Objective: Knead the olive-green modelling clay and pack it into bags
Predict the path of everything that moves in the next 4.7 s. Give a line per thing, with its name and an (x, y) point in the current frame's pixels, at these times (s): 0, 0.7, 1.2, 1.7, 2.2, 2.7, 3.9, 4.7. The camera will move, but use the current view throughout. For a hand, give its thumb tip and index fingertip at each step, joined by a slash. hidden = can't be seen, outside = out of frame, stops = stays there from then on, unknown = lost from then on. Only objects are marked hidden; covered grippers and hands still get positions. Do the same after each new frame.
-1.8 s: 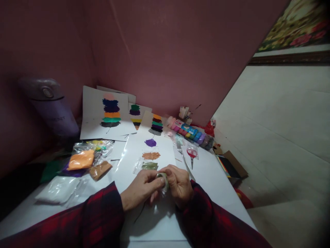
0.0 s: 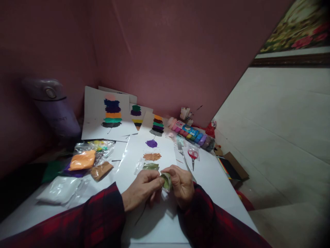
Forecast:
olive-green clay in plastic wrapper: (167, 183) (166, 184) (167, 186) (166, 189) (168, 187) (167, 189) (167, 186) (167, 185)
left hand: (167, 179)/(159, 193) (167, 176)/(158, 190) (168, 179)/(158, 190) (168, 183)/(161, 195) (169, 178)/(159, 191) (169, 179)/(157, 192) (167, 178)/(159, 193) (165, 172)/(161, 191)
right hand: (171, 171)/(161, 177) (171, 172)/(160, 177) (171, 175)/(160, 180) (169, 179)/(160, 186) (172, 171)/(160, 182) (171, 175)/(160, 184) (172, 173)/(160, 181) (171, 172)/(161, 181)

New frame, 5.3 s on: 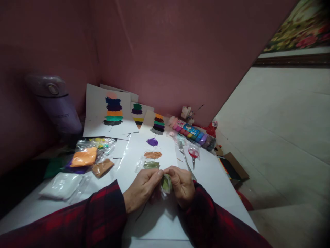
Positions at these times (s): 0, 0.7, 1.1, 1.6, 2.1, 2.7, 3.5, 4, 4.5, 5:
right hand: (170, 171)/(161, 179) (169, 171)/(164, 182) (169, 171)/(163, 182) (169, 171)/(164, 183) (169, 172)/(164, 184) (168, 172)/(165, 185) (166, 171)/(166, 185) stops

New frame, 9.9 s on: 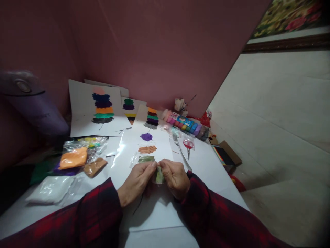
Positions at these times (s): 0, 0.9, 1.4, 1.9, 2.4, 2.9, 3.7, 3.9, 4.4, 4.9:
olive-green clay in plastic wrapper: (159, 176) (160, 173) (161, 174) (160, 177) (161, 175) (161, 174) (160, 173) (160, 172) (161, 174) (160, 167)
left hand: (159, 162)/(155, 178) (158, 167)/(154, 183) (158, 164)/(154, 180) (162, 168)/(154, 179) (160, 165)/(154, 178) (160, 167)/(154, 177) (155, 165)/(151, 180) (154, 163)/(150, 179) (157, 169)/(154, 172) (151, 161)/(151, 166)
right hand: (160, 163)/(162, 177) (163, 162)/(155, 169) (163, 161)/(156, 171) (162, 166)/(156, 174) (164, 164)/(156, 170) (165, 163)/(156, 169) (163, 166)/(155, 169) (163, 163)/(156, 170) (162, 161)/(158, 173) (173, 154)/(157, 163)

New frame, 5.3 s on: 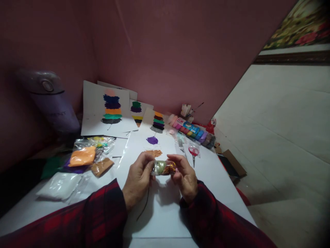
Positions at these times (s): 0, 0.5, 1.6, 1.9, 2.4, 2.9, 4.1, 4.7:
olive-green clay in plastic wrapper: (164, 167) (165, 168) (173, 159) (173, 159) (173, 159) (171, 163) (174, 159) (174, 159)
clear plastic bag with olive-green clay bits: (150, 163) (150, 163) (150, 163) (155, 167) (160, 168) (159, 177) (162, 179) (163, 180)
left hand: (155, 161)/(154, 164) (158, 161)/(156, 161) (148, 167)/(154, 162) (155, 170)/(156, 166) (159, 166)/(160, 170) (161, 163)/(158, 164) (163, 165)/(158, 163) (164, 167)/(159, 166)
right hand: (174, 173)/(167, 158) (165, 175)/(166, 160) (166, 164)/(170, 157) (166, 165)/(170, 158) (166, 165)/(170, 158) (163, 169)/(166, 163) (167, 166)/(168, 163) (166, 167)/(168, 166)

